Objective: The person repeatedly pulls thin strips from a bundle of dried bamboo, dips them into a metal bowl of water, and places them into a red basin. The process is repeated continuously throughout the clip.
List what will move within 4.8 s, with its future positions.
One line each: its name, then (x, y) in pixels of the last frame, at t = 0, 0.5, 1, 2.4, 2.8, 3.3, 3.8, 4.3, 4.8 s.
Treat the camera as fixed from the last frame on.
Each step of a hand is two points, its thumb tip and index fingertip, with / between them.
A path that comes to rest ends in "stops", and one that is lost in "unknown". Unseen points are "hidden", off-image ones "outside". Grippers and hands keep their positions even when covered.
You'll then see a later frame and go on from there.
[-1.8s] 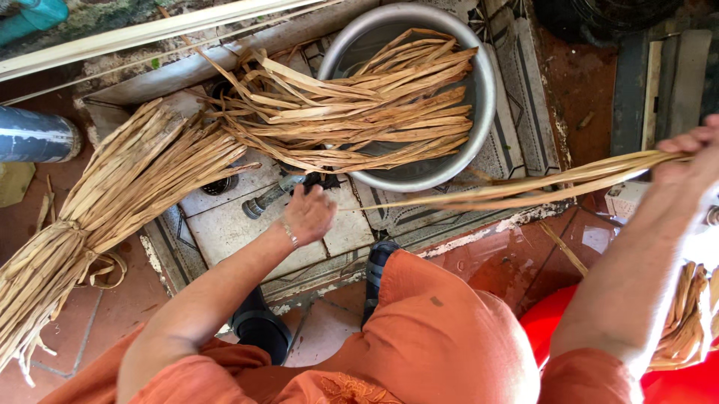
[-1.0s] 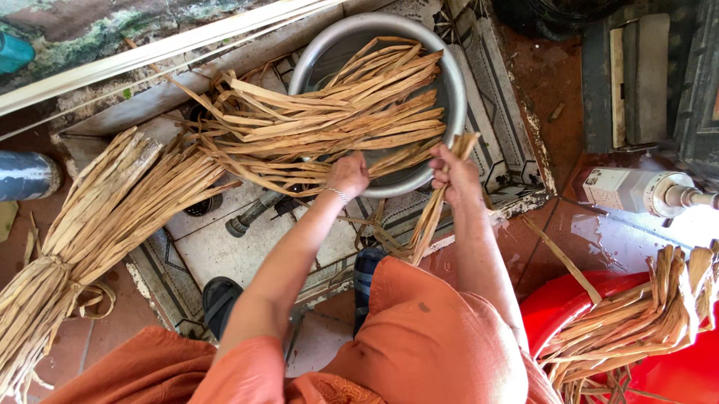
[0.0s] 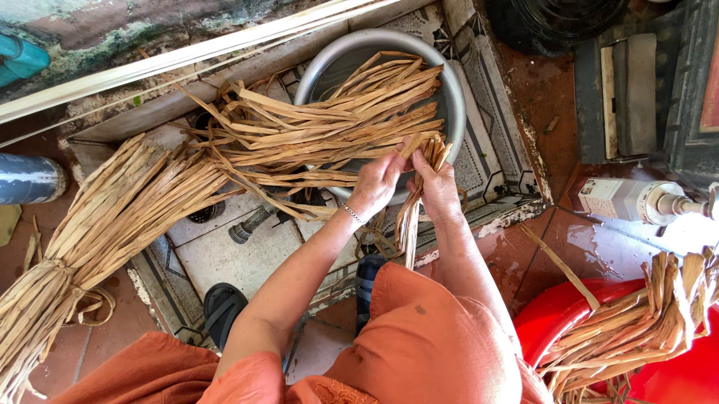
bunch of dried bamboo strips: (413, 202) (423, 192) (487, 159) (530, 182) (532, 176) (437, 209) (417, 205) (401, 213) (446, 182)
left hand: (402, 160)/(403, 153) (431, 161)/(428, 175) (476, 176)/(463, 178) (339, 248)/(334, 243) (332, 202)/(334, 199) (373, 176)/(373, 176) (382, 204)/(379, 196) (407, 169)/(405, 180) (392, 215)/(384, 218)
right hand: (416, 152)/(410, 145) (449, 134)/(436, 135) (538, 117)/(528, 117) (708, 111)/(688, 108) (637, 115)/(610, 119) (461, 147)/(457, 152) (425, 151)/(427, 154) (414, 151)/(406, 154) (520, 143)/(511, 140)

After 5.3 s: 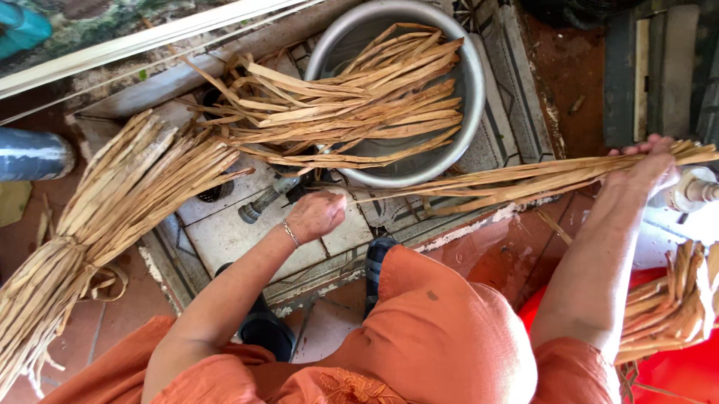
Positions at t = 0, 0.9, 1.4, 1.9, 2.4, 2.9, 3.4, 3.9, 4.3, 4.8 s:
bunch of dried bamboo strips: (545, 177) (436, 195) (413, 194) (407, 202) (478, 170) (535, 162) (533, 125) (508, 83) (398, 122) (375, 153)
left hand: (343, 209)/(339, 207) (374, 166)/(374, 166) (395, 173)/(396, 166) (422, 152)/(415, 151) (434, 203)/(425, 200) (357, 216)/(352, 216) (406, 214)/(399, 114) (399, 188)/(400, 169) (368, 154)/(349, 128) (360, 150)/(360, 134)
right hand: (677, 136)/(657, 136) (448, 139)/(441, 142) (420, 141)/(422, 140) (429, 134)/(425, 133) (549, 122)/(543, 121) (700, 111)/(685, 111) (633, 35)/(612, 41) outside (472, 75)/(478, 73) (394, 132)/(403, 108)

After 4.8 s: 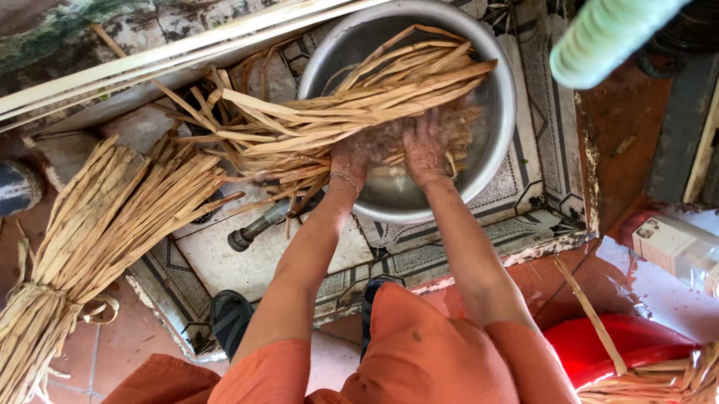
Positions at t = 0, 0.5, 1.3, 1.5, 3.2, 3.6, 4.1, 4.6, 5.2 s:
bunch of dried bamboo strips: (382, 151) (371, 151) (374, 158) (368, 160) (330, 164) (508, 337) outside (572, 364) (625, 372)
left hand: (365, 145)/(366, 126) (343, 159)/(347, 138) (377, 165)/(371, 135) (375, 172)/(375, 141) unknown
right hand: (404, 130)/(416, 103) (444, 137)/(441, 120) (408, 154)/(402, 129) (425, 129)/(422, 120) (404, 220)/(436, 199) outside outside (521, 382)/(545, 374) (558, 288)/(564, 282)

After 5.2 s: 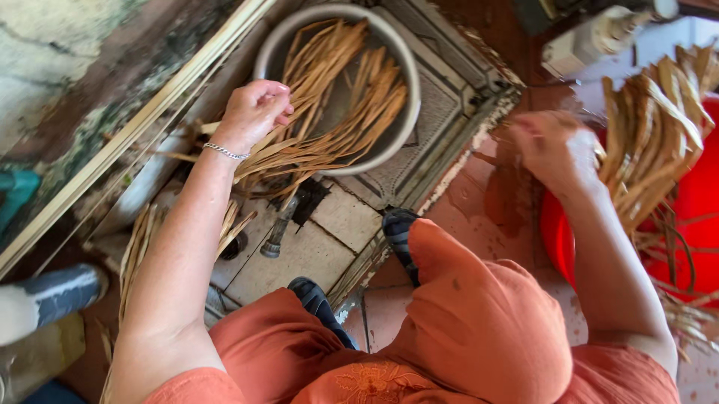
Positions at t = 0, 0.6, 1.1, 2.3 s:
single dried bamboo strip: hidden hidden (363, 141) (411, 127)
left hand: (286, 97)/(288, 94) (313, 195)/(311, 191) (359, 152)/(360, 152) (412, 135)/(408, 142)
right hand: (521, 134)/(522, 127) (384, 145)/(360, 139) (371, 123)/(374, 111) (427, 82)/(419, 88)

